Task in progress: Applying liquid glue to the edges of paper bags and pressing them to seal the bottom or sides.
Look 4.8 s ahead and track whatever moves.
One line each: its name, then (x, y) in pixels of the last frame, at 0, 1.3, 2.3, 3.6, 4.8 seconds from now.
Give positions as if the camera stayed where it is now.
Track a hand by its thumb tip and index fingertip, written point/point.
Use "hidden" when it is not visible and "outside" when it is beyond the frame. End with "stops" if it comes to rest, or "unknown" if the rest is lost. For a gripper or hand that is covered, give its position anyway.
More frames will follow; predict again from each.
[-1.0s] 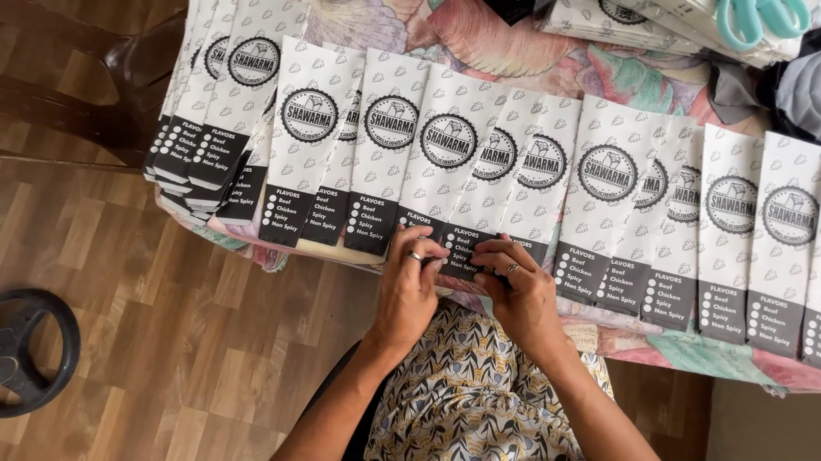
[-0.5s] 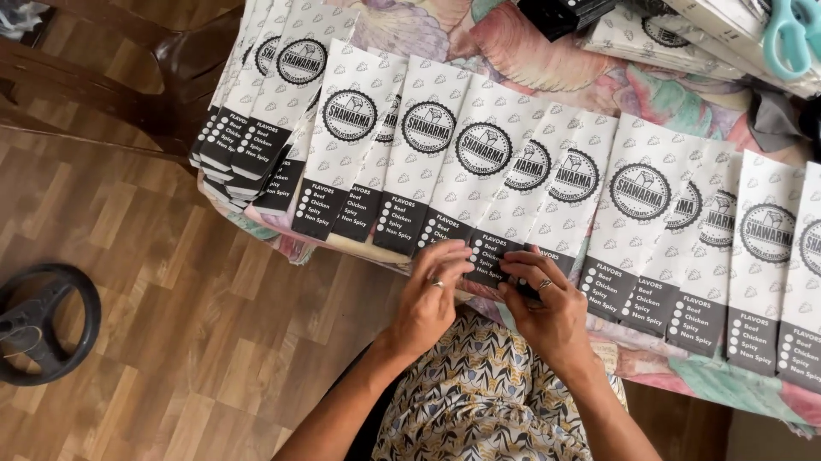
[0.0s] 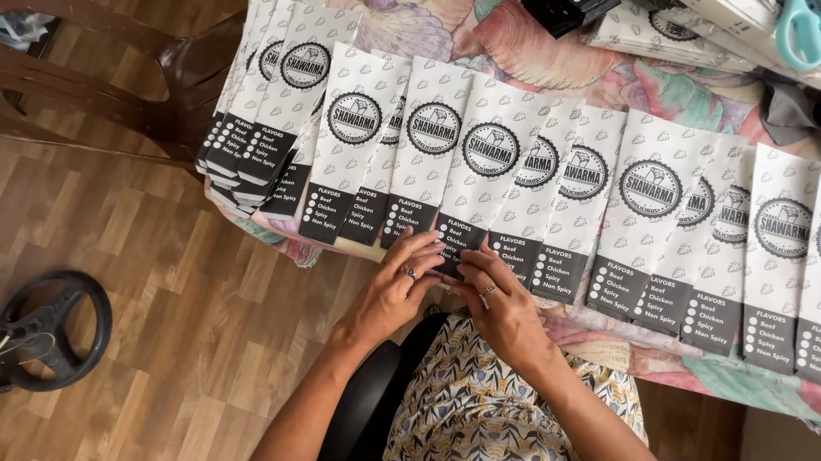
white and black shawarma paper bag: (384, 154) (384, 154) (384, 154) (384, 154) (400, 160)
white and black shawarma paper bag: (426, 155) (426, 155) (425, 160) (438, 164) (458, 167)
white and black shawarma paper bag: (482, 175) (479, 176) (505, 170) stops
left hand: (441, 278)/(444, 262) (440, 259)/(436, 253) (394, 264)/(393, 250) (407, 250)/(396, 234) (366, 252)/(365, 229)
right hand: (457, 283)/(458, 273) (466, 272)/(466, 264) (411, 267)/(410, 254) (432, 257)/(426, 243) (390, 260)/(390, 249)

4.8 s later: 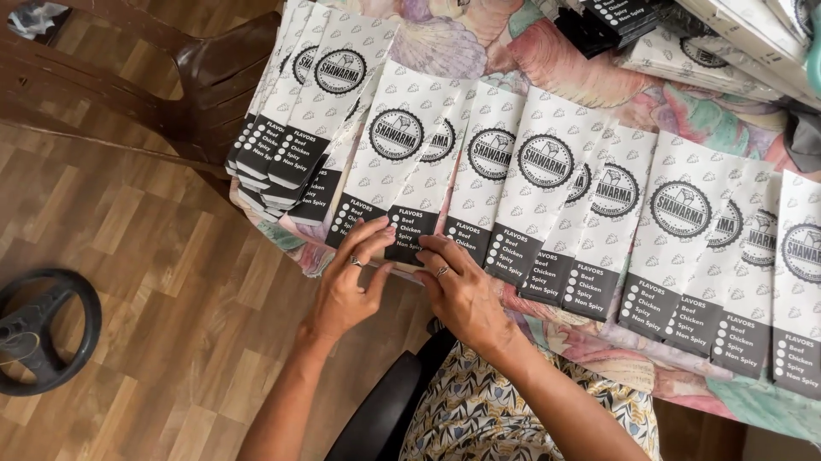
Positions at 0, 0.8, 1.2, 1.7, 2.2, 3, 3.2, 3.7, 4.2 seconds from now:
white and black shawarma paper bag: (386, 156) (386, 156) (386, 156) (386, 156) (428, 150) (416, 156) (415, 160) (415, 155) (422, 154)
white and black shawarma paper bag: (430, 170) (439, 170) (435, 173) (435, 171) (465, 169) stops
left hand: (392, 261)/(394, 237) (396, 245)/(394, 251) (387, 245)/(391, 230) (386, 242)/(390, 231) (398, 256)/(390, 223) (376, 246)/(376, 244) (374, 240)/(369, 241) (374, 238)/(366, 220) (374, 234)/(357, 213)
right hand: (416, 269)/(417, 258) (433, 251)/(428, 252) (431, 256)/(412, 235) (425, 255)/(422, 244) (449, 259)/(437, 234) (398, 255)/(401, 253) (400, 247)/(404, 251) (394, 243)/(397, 233) (409, 247)/(393, 232)

